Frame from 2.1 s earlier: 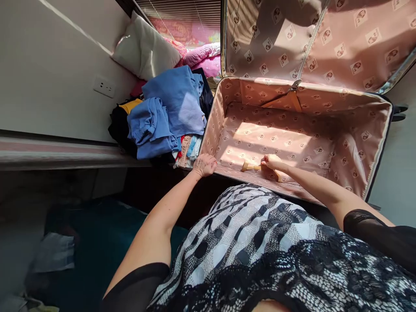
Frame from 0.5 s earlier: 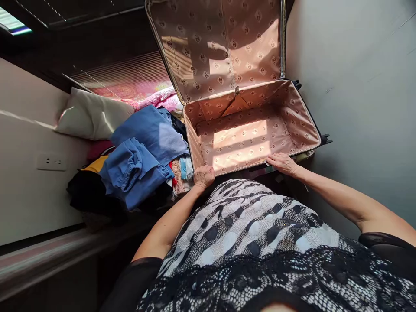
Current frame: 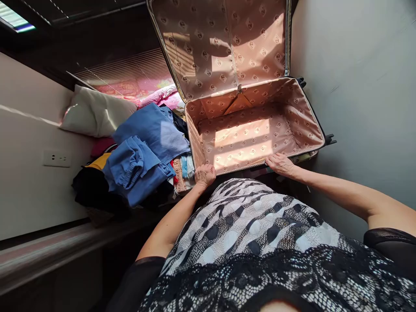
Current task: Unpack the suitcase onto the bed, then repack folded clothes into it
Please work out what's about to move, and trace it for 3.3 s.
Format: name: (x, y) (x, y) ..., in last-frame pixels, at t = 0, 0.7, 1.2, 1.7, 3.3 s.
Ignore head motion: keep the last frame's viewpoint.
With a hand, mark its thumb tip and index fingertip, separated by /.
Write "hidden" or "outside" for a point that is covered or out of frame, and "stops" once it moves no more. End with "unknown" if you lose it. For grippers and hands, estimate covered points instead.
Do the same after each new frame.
blue trousers: (131, 165) (131, 165) (131, 165) (136, 166) (117, 153)
left hand: (212, 168)/(212, 172) (212, 168)/(213, 171) (211, 167)/(212, 164) (158, 177)/(129, 167) (122, 164)/(101, 158)
right hand: (270, 161)/(267, 161) (277, 163)/(263, 160) (267, 152)/(256, 148) (195, 160)/(187, 161) (60, 130)/(76, 126)

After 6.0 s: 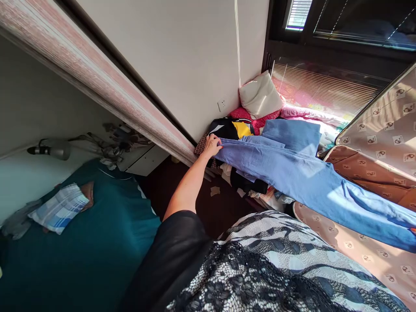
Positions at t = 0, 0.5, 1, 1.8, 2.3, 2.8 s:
blue trousers: (309, 180) (315, 184) (314, 180) (303, 181) (318, 189) (280, 172)
left hand: (220, 148)/(220, 146) (222, 140)/(225, 133) (222, 142)/(216, 137) (219, 135)/(217, 124) (284, 176)/(285, 161) (240, 151)/(249, 157)

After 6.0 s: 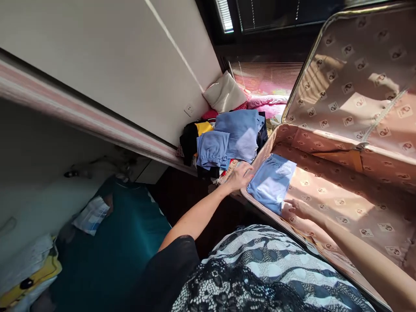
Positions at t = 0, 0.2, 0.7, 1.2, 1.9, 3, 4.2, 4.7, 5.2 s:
folded blue trousers: (213, 149) (214, 149) (214, 148) (212, 146) (210, 146) (197, 136) (324, 203) (341, 217) (345, 218)
left hand: (252, 175)/(254, 171) (216, 164)/(213, 154) (207, 161)/(210, 157) (206, 159)/(204, 155) (204, 156)/(202, 154) (202, 149)/(209, 136) (320, 217)/(324, 211) (272, 171)/(279, 162) (263, 189)/(266, 190)
right hand: (288, 208)/(286, 205) (287, 205)/(285, 202) (231, 169)/(227, 161) (222, 163)/(216, 154) (220, 160)/(217, 156) (200, 154)/(212, 139) (330, 200)/(334, 199) (346, 208)/(353, 200) (279, 205)/(274, 184)

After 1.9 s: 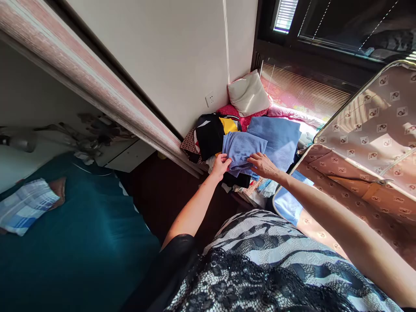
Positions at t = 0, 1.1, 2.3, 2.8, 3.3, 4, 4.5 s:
blue trousers: (290, 201) (290, 201) (290, 201) (288, 196) (297, 194) (304, 206) (299, 199)
folded blue trousers: (244, 150) (269, 141) (357, 228) (352, 238) stops
left hand: (232, 158)/(228, 155) (277, 160)/(272, 143) (346, 239)/(344, 233) (289, 185)/(294, 177) (295, 206)/(297, 207) (307, 235)/(303, 229) (297, 201)/(300, 191)
right hand: (252, 167)/(246, 162) (261, 163)/(265, 146) (364, 226)/(360, 224) (353, 229)/(357, 222) (298, 221)/(291, 198) (305, 211)/(296, 206) unknown

